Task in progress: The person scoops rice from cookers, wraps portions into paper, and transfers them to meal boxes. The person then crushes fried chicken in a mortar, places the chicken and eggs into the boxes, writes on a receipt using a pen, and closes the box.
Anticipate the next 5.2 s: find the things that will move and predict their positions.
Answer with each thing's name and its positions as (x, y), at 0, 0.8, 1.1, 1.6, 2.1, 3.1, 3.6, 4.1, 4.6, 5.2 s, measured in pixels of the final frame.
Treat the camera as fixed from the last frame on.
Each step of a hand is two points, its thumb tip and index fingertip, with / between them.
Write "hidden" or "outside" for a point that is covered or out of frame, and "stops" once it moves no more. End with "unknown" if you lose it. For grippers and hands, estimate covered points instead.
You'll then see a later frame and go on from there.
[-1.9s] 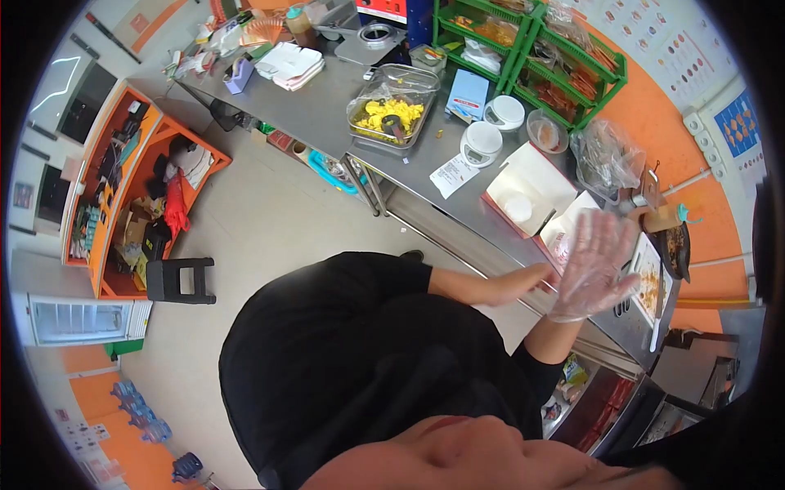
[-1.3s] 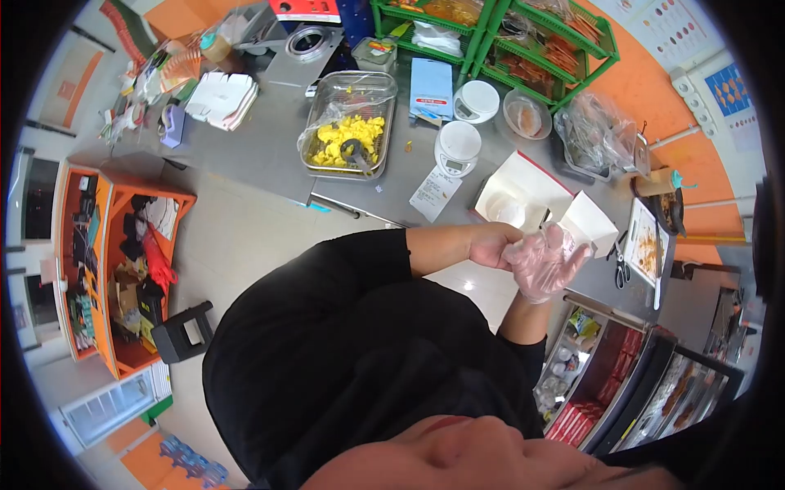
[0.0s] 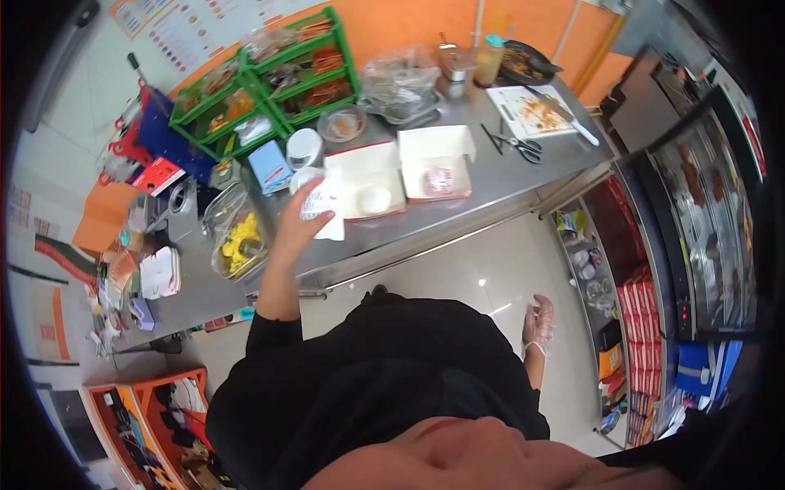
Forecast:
white printed receipt: (325, 205) (670, 220) (695, 197) (711, 143) (708, 130) (734, 196) (733, 201) (710, 200) (630, 207) (684, 252)
sliding glass warmer door: (702, 276) (702, 276) (702, 276) (715, 265) (698, 183) (712, 195) stops
left hand: (331, 219)/(321, 186) (658, 236)/(679, 208) (688, 209)/(701, 190) (707, 156)/(714, 127) (705, 147)/(707, 110) (729, 217)/(736, 181) (727, 226)/(734, 184) (703, 221)/(706, 175) (631, 202)/(624, 180) (688, 243)/(683, 239)
right hand: (528, 307)/(537, 295) (663, 257)/(685, 245) (692, 232)/(698, 227) (699, 168)/(707, 155) (725, 185)/(734, 181) (727, 296)/(727, 305) (719, 246)/(726, 252) (714, 247)/(718, 244) (730, 288)/(736, 290) (733, 277)/(739, 276)

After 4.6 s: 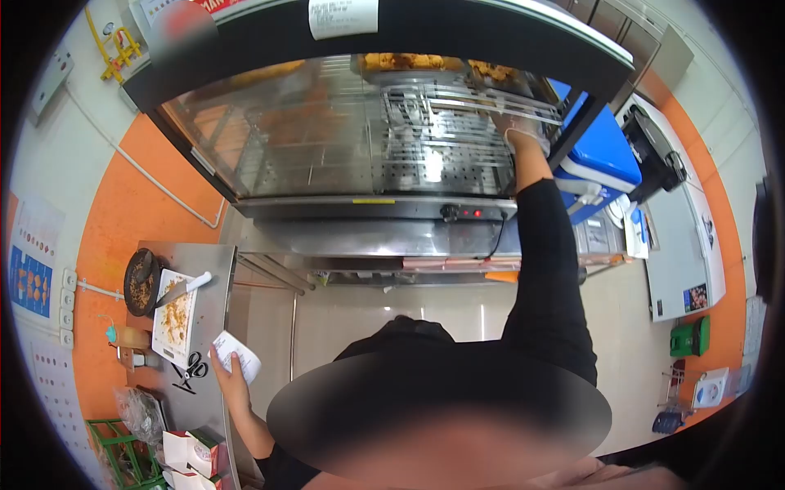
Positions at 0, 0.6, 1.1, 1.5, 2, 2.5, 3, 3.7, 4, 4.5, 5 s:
white printed receipt: (238, 356) (332, 279) (386, 202) (417, 199) (494, 203) (324, 335) (248, 436) (197, 402) (184, 393) stops
sliding glass warmer door: (300, 137) (300, 137) (281, 134) (296, 138) (447, 151) (415, 116) (415, 116) hidden hidden hidden hidden
broad fried chicken piece: hidden hidden (464, 125) (559, 182) (588, 197) (358, 217) (160, 284) (141, 299) stops
narrow fried chicken piece: hidden hidden hidden (522, 192) (546, 205) (358, 247) (171, 298) (136, 284) stops
dark stone pestle: (145, 268) (145, 268) (145, 268) (145, 268) (145, 268) (145, 268) (145, 268) (134, 263) (144, 269) (112, 270) (137, 294)
left hand: (232, 354)/(212, 343) (328, 254)/(324, 251) (379, 172)/(352, 145) (411, 166)/(391, 145) (503, 199)/(509, 167) (305, 321)/(311, 317) (231, 438)/(234, 433) (189, 404)/(192, 400) (175, 395)/(179, 392) stops
right hand: (490, 113)/(503, 95) (480, 89)/(488, 73) (475, 136)/(483, 113) (568, 193)/(539, 183) (601, 214)/(567, 199) (364, 238)/(346, 230) (153, 302)/(161, 297) (126, 273)/(130, 264) (137, 276)/(142, 263) (104, 272)/(111, 276) (121, 298)/(134, 290)

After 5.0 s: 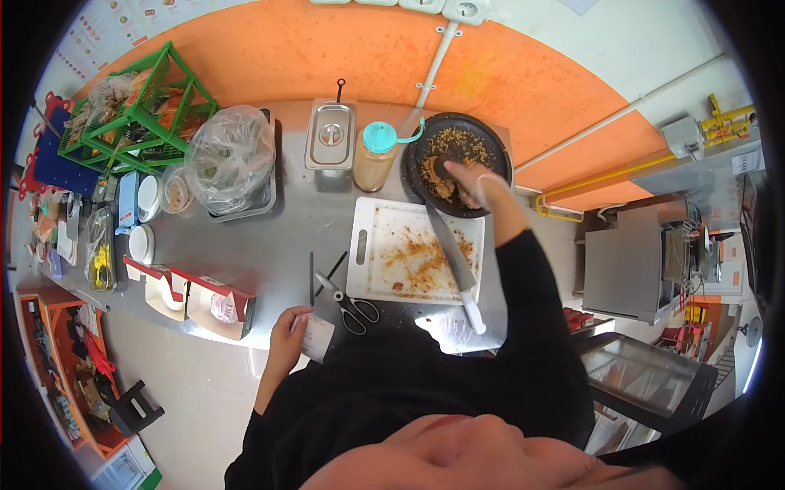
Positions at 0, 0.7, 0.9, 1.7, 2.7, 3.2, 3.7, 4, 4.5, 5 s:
white printed receipt: (315, 337) (312, 338) (316, 337) (317, 330) (312, 330) (313, 333) (318, 335) (313, 343) (309, 362) (275, 389)
dark stone pestle: (448, 169) (441, 162) (463, 145) (463, 175) (474, 190) (472, 173) (492, 172) (489, 161) (494, 173) (494, 173)
left hand: (305, 318)/(309, 313) (302, 320)/(307, 315) (304, 316)/(310, 310) (307, 309)/(312, 302) (302, 308)/(307, 301) (300, 314)/(304, 305) (304, 316)/(308, 307) (299, 325)/(302, 315) (291, 349)/(293, 338) (254, 378)/(254, 364)
right hand: (450, 161)/(459, 177) (439, 156)/(460, 160) (461, 130)/(460, 155) (463, 170)/(470, 188) (472, 188)/(491, 195) (474, 170)/(488, 186) (488, 155)/(491, 173) (485, 172)/(502, 165) (430, 162)/(443, 152) (430, 170)/(431, 150)

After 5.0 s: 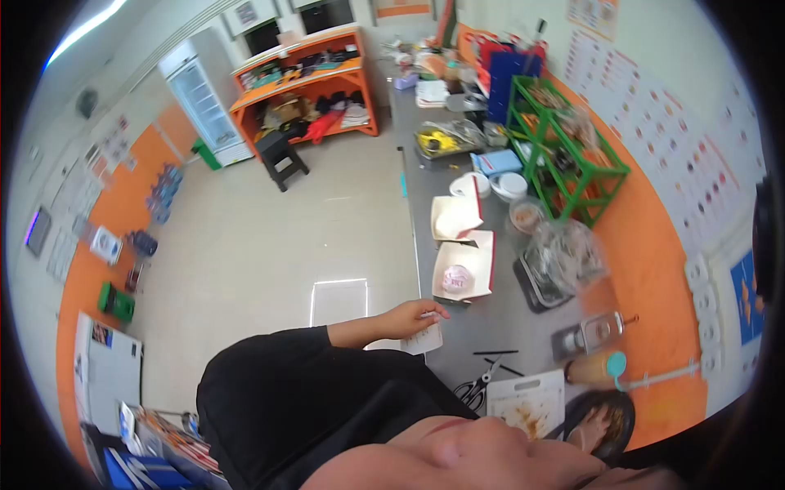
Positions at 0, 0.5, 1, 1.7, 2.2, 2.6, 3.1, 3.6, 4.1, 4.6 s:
white printed receipt: (423, 336) (395, 326) (402, 296) (426, 224) hidden hidden hidden (391, 258) (377, 217) hidden
broad fried chicken piece: (596, 427) (598, 430) (601, 434) (427, 198) (469, 289) (477, 286) (466, 292) stops
narrow fried chicken piece: (586, 448) (586, 448) (586, 448) (586, 448) (586, 448) (586, 448) (586, 448) (587, 431) (588, 406) (451, 224)
left hand: (435, 317)/(444, 316) (404, 305)/(414, 303) (410, 268)/(417, 269) (450, 224)/(456, 232) (434, 262)/(447, 270) (431, 266)/(448, 268) (437, 260)/(453, 262) (417, 253)/(425, 250) (402, 208)/(408, 204) (437, 218)/(454, 220)
right hand: (596, 411)/(609, 405) (593, 414)/(606, 408) (615, 439)/(618, 425) (445, 196)/(451, 180) (471, 278)/(473, 289) (468, 276)/(479, 287) (475, 277)/(484, 285) (591, 431)/(606, 437) (607, 402)/(606, 391) (462, 212)/(464, 220)

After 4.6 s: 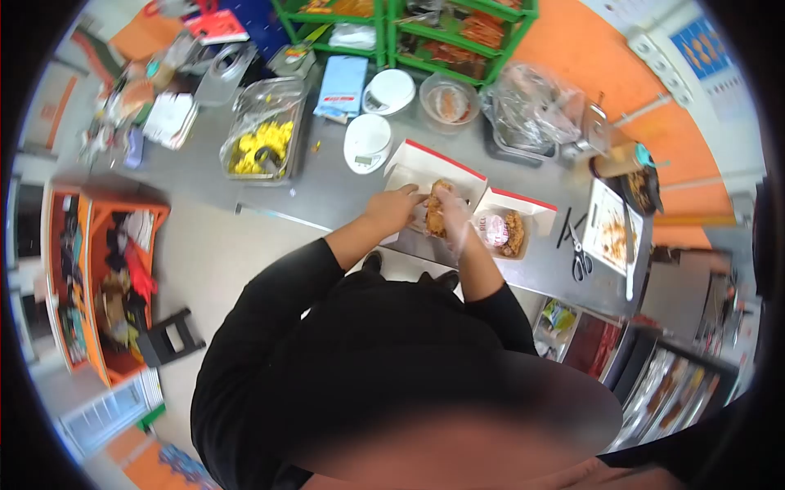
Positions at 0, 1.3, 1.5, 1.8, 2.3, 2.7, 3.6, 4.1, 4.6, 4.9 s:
white printed receipt: hidden (374, 211) (345, 195) (465, 222) (568, 118) (555, 97) (528, 107) (459, 129) (423, 152) (415, 151)
small clear packet of greens: hidden hidden hidden hidden hidden hidden hidden (570, 211) (496, 219) (499, 237)
left hand: (410, 219)/(426, 198) (389, 184)/(399, 163) (347, 169)/(364, 134) (446, 217)/(459, 147) (554, 157)/(571, 95) (552, 139)/(558, 75) (526, 143)/(523, 76) (460, 161)/(448, 98) (422, 189)/(416, 126) (421, 194)/(412, 126)
right hand: (440, 188)/(440, 188) (416, 207)/(443, 194) (440, 191)/(444, 180) (487, 214)/(540, 195) (573, 96)/(579, 91) (543, 101)/(542, 87) (589, 98)/(588, 99) (571, 218)/(567, 183) (486, 219)/(487, 213) (503, 228)/(502, 219)

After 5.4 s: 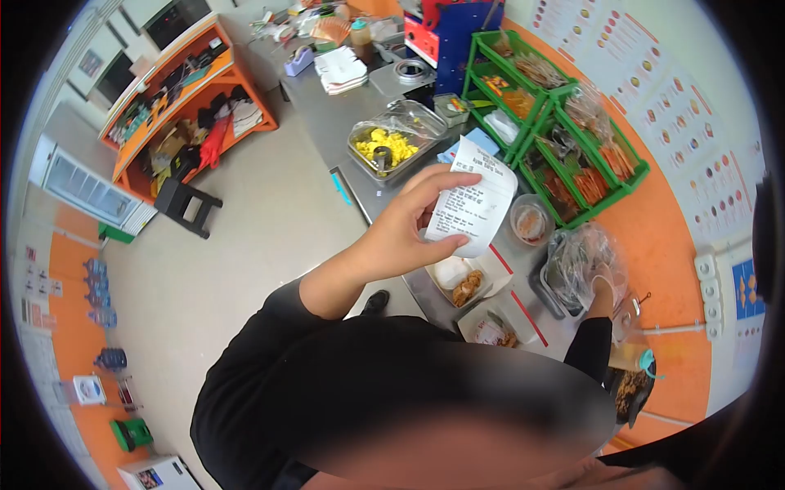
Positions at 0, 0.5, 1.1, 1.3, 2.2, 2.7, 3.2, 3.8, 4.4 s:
white printed receipt: (472, 198) (456, 201) (441, 183) (436, 173) (381, 64) (369, 52) (367, 67) (373, 72) hidden
left hand: (460, 242)/(480, 182) (449, 247)/(460, 181) (431, 225)/(446, 163) (427, 214)/(438, 153) (374, 85)/(383, 52) (361, 75)/(370, 40) (362, 86)/(370, 55) (364, 91)/(374, 59) unknown
right hand: (588, 265)/(591, 259) (588, 271)/(591, 271) (610, 261)/(619, 255) (609, 216)/(617, 208) (570, 108)/(588, 112) (602, 145)/(611, 154) (573, 146)/(568, 149) (587, 186)/(592, 186) (594, 191)/(601, 190)

